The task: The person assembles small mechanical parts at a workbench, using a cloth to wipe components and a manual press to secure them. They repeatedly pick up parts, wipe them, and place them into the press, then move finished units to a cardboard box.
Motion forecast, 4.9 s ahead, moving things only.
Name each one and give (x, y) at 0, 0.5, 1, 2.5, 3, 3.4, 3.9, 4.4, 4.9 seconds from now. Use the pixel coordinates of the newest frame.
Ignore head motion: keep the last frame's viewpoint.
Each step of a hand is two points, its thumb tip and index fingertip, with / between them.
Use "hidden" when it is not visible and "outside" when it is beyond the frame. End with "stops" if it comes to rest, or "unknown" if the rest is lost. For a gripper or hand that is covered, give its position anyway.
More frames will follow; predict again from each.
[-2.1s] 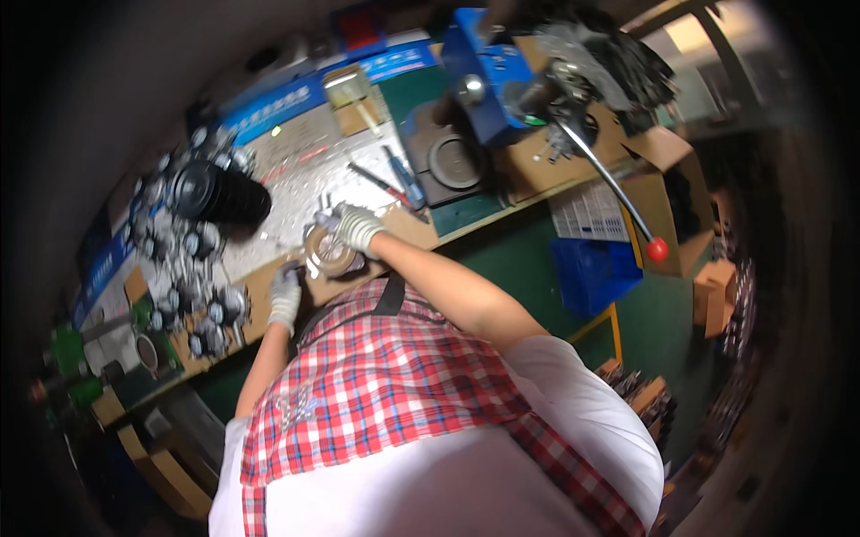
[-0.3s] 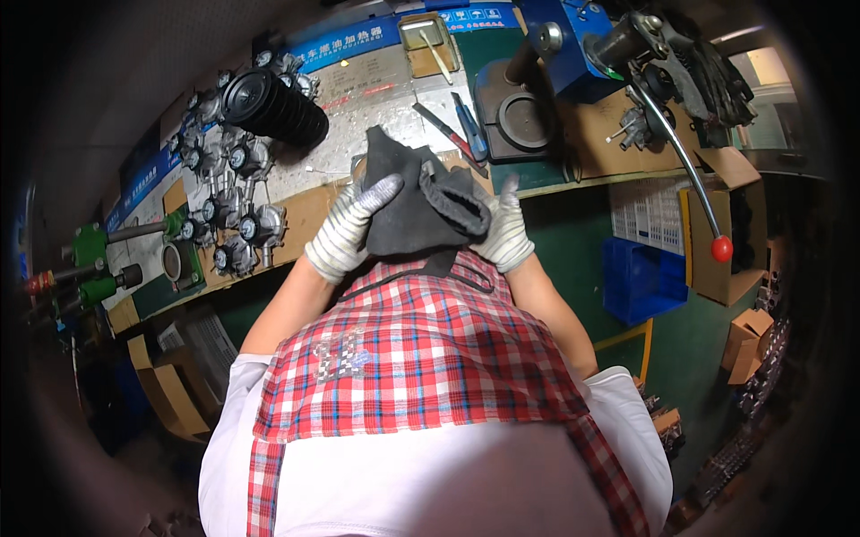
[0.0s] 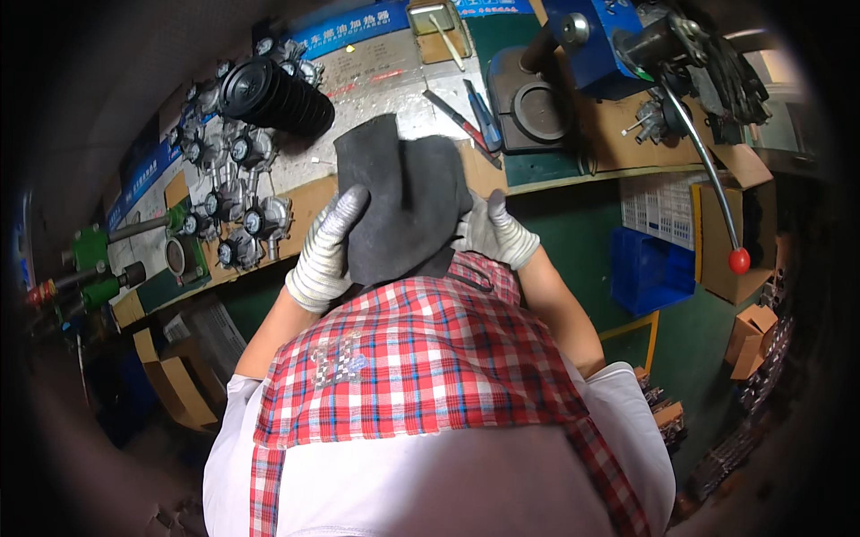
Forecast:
dark grey cloth: (400, 201) (377, 166) (388, 179) (459, 135) (456, 117) stops
metal blower motor with black fan: hidden hidden (392, 133) (397, 171) (427, 156) (423, 167) (412, 168) (433, 135) (419, 152)
left hand: (357, 191)/(387, 180) (319, 192)/(302, 175) (362, 130)/(364, 145) (397, 215)/(362, 173) (425, 156)/(423, 128) (413, 164)/(421, 141) (397, 178)/(406, 133) (446, 163)/(428, 148) (406, 185)/(383, 161)
right hand: (498, 190)/(443, 183) (462, 168)/(475, 151) (412, 119)/(422, 145) (494, 147)/(503, 157) (525, 175)/(517, 175) (455, 225)/(475, 160) (495, 180)/(509, 147) (468, 121)/(458, 120) (448, 138)/(401, 152)

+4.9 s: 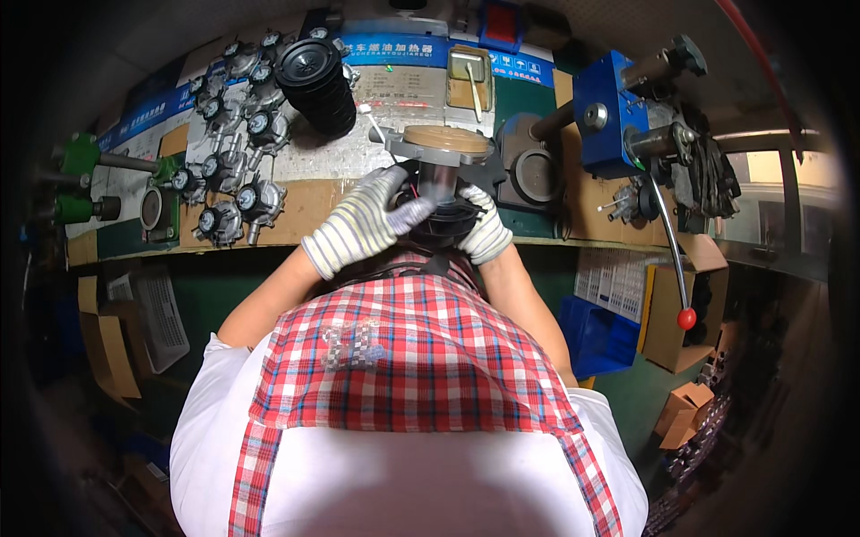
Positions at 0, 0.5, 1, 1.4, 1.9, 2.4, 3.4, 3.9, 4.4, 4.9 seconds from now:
metal blower motor with black fan: (438, 181) (437, 183) (433, 177) (429, 177) (430, 178) (505, 209) hidden hidden hidden hidden
metal motor housing: (259, 201) (259, 201) (259, 201) (259, 201) (259, 201) (259, 201) (259, 199) (370, 179) (402, 198) (411, 160)
thin white applicator stick: (474, 91) (474, 91) (474, 91) (474, 91) (474, 91) (474, 91) (474, 91) (474, 91) (474, 81) (444, 92)
left hand: (432, 204)/(408, 178) (443, 182)/(435, 173) (441, 179)/(422, 172) (431, 181)/(420, 168) (429, 182)/(412, 176) (486, 176)/(493, 201) (262, 197)/(228, 185) (379, 186)/(361, 156) (403, 219)/(397, 172) (421, 149)/(421, 159)
right hand: (465, 177)/(420, 177) (457, 181)/(431, 179) (469, 208)/(461, 178) (475, 197)/(462, 180) (470, 218)/(471, 180) (529, 222)/(529, 210) (587, 228)/(579, 232) (464, 166)/(468, 167) (475, 89)/(486, 93) (469, 107)/(462, 94)

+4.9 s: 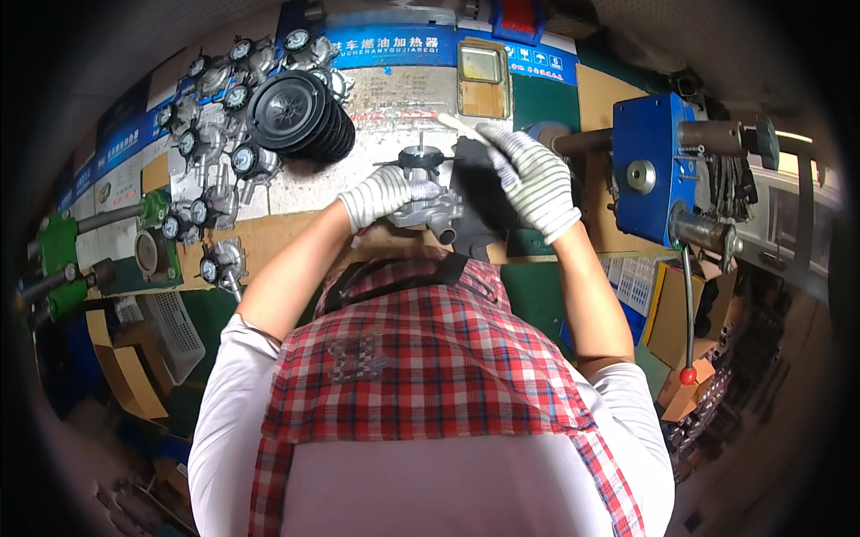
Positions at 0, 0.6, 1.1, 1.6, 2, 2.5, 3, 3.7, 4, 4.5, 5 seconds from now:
metal motor housing: (425, 195) (416, 203) (406, 195) (407, 198) (357, 206) (294, 226) (383, 202) (514, 254) (544, 216) (544, 210) (546, 200)
black plastic fan wheel: (286, 111) (286, 111) (286, 111) (286, 111) (286, 111) (284, 115) (448, 212) (556, 221) (568, 189) (556, 181) (562, 171)
thin white applicator stick: (464, 129) (446, 178) (433, 157) (442, 148) (484, 81) (487, 99) stops
left hand: (437, 188)/(436, 195) (428, 211)/(420, 209) (426, 195)/(417, 196) (425, 193)/(418, 197) (365, 203)/(369, 204) (275, 220)/(310, 210) (402, 214)/(380, 169) (538, 260)/(516, 241) (565, 221)/(551, 194) (567, 198)/(569, 176) (574, 214)/(564, 150)
right hand: (495, 150)/(486, 130) (471, 168)/(461, 160) (458, 165)/(448, 150) (463, 150)/(456, 140) (484, 88)/(502, 91) (290, 144)/(273, 120) (505, 159)/(462, 145) (588, 195)/(566, 194) (586, 177)/(593, 158) (573, 173)/(588, 153) (569, 164)/(571, 154)

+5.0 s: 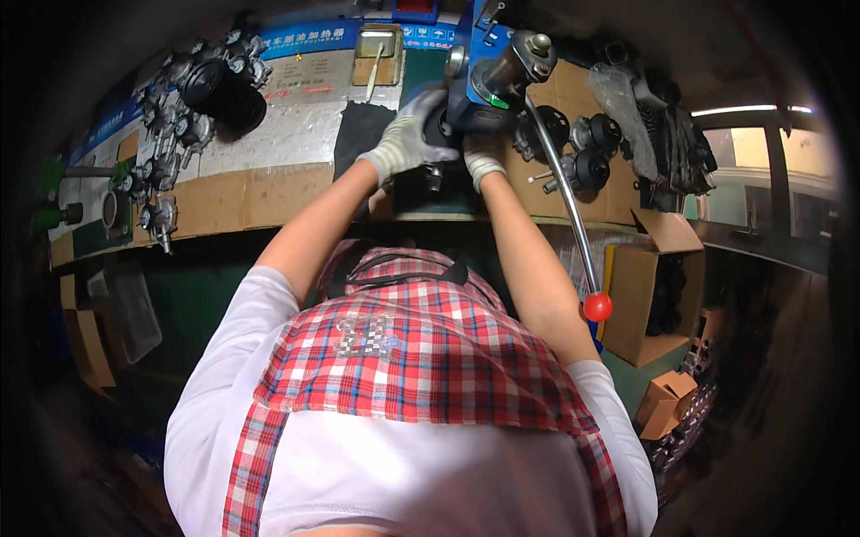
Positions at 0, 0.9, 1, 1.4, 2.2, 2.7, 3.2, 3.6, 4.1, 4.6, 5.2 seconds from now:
dark grey cloth: (360, 134) (360, 134) (360, 134) (360, 134) (360, 134) (360, 134) (360, 134) (359, 143) (358, 154) (346, 160) (346, 160)
metal motor housing: (437, 164) (427, 168) (426, 170) (428, 168) (433, 166) (422, 194) (337, 106) (306, 127) (438, 170) (523, 174) (517, 176)
metal motor housing: (159, 217) (159, 217) (159, 217) (159, 217) (159, 217) (159, 217) (159, 217) (159, 217) (159, 217) (155, 230) (189, 222)
black plastic fan wheel: (441, 128) (438, 129) (435, 128) (436, 129) (441, 138) (430, 153) (325, 165) (294, 188) (447, 198) (540, 169) (533, 169)
press lever with red knob: (567, 199) (515, 174) (517, 174) (512, 169) (493, 168) (558, 189) stops
left hand: (440, 154)/(421, 96) (447, 146)/(438, 102) (446, 146)/(435, 101) (446, 146)/(435, 103) (429, 126)/(417, 122) (414, 136)/(400, 149) (293, 157)/(308, 138) (293, 161)/(311, 148) (331, 174)/(348, 173) (178, 231)/(166, 237) (195, 222)/(184, 217)
right hand: (464, 129)/(467, 121) (505, 216)/(503, 223) (506, 218)/(500, 226) (504, 207)/(506, 211) (484, 191)/(488, 189) (543, 217)/(499, 217) (337, 193)/(369, 133) (342, 191)/(318, 172) (450, 206)/(470, 184) (541, 179)/(556, 178) (390, 229)/(400, 236)

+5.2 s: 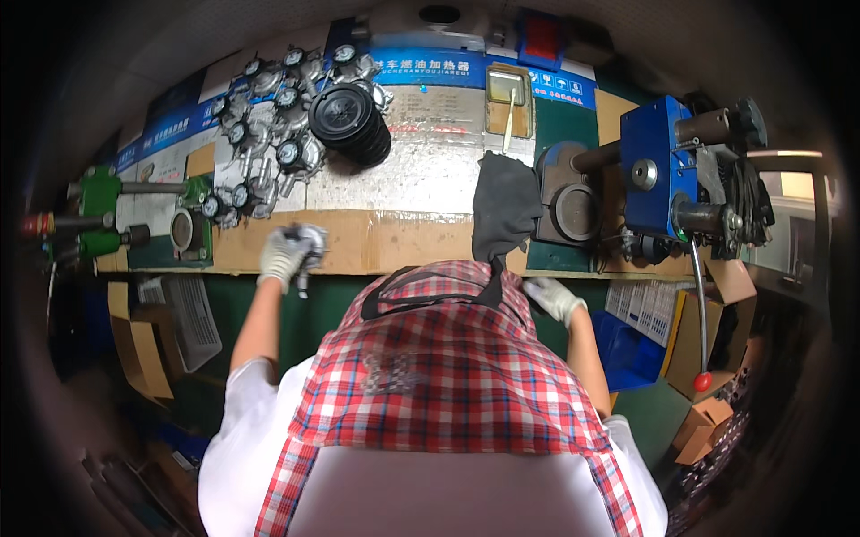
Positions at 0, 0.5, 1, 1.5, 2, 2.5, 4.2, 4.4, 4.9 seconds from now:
metal motor housing: (304, 246) (442, 200) (451, 183) (436, 196) (430, 185) (427, 165) (464, 256) (516, 280) (560, 296)
black plastic fan wheel: (340, 113) (340, 113) (340, 113) (340, 113) (340, 113) (340, 113) (487, 221) (544, 246) (569, 256)
thin white applicator stick: (509, 121) (512, 111) (492, 123) (463, 144) (460, 139) (463, 152) (508, 125) stops
left hand: (307, 243)/(291, 234) (426, 248)/(423, 195) (469, 202)/(457, 189) (455, 201)/(443, 200) (452, 197)/(432, 200) (450, 175)/(452, 174) (478, 212)/(471, 181) (516, 230)/(515, 199) (557, 239)/(553, 219)
right hand: (525, 281)/(527, 286) (504, 126)/(522, 131) (516, 151)/(514, 139) (500, 168)/(486, 151) (488, 158)/(484, 153) (481, 160)/(474, 150) (520, 193)/(509, 179) (574, 228)/(568, 208) (597, 238)/(592, 226)

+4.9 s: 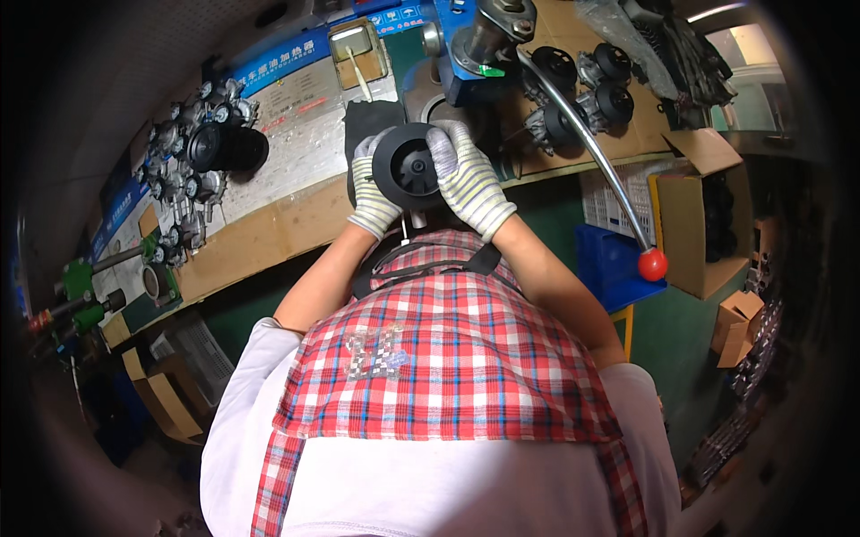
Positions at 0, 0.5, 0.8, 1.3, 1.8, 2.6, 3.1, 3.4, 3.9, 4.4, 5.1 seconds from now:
metal motor housing: (414, 212) (456, 157) (460, 150) (456, 144) (453, 151) (454, 149) (457, 150) (458, 147) (452, 143) (429, 192) (309, 128)
black plastic fan wheel: (413, 166) (451, 113) (453, 114) (455, 106) (458, 102) (459, 103) (458, 107) (456, 114) (456, 111) (430, 150) (340, 197)
press lever with red knob: (601, 154) (601, 154) (601, 154) (601, 154) (581, 146) (541, 130) (520, 127) (513, 122) (553, 140) (595, 152) (595, 152)
left hand: (416, 156)/(412, 139) (463, 135)/(443, 115) (472, 115)/(459, 96) (461, 126)/(431, 69) (470, 116)/(448, 75) (469, 119)/(444, 71) (460, 132)/(434, 83) (431, 105)/(420, 99) (435, 94)/(430, 99) (407, 124)/(405, 148) (266, 169)/(314, 173)
right hand: (431, 133)/(440, 125) (474, 106)/(471, 88) (464, 96)/(473, 65) (466, 97)/(475, 88) (584, 197)/(590, 165) (544, 172)/(551, 175) (518, 152)/(527, 139) (513, 146)/(521, 135) (566, 197)/(552, 184) (506, 161)/(483, 171) (336, 225)/(353, 147)

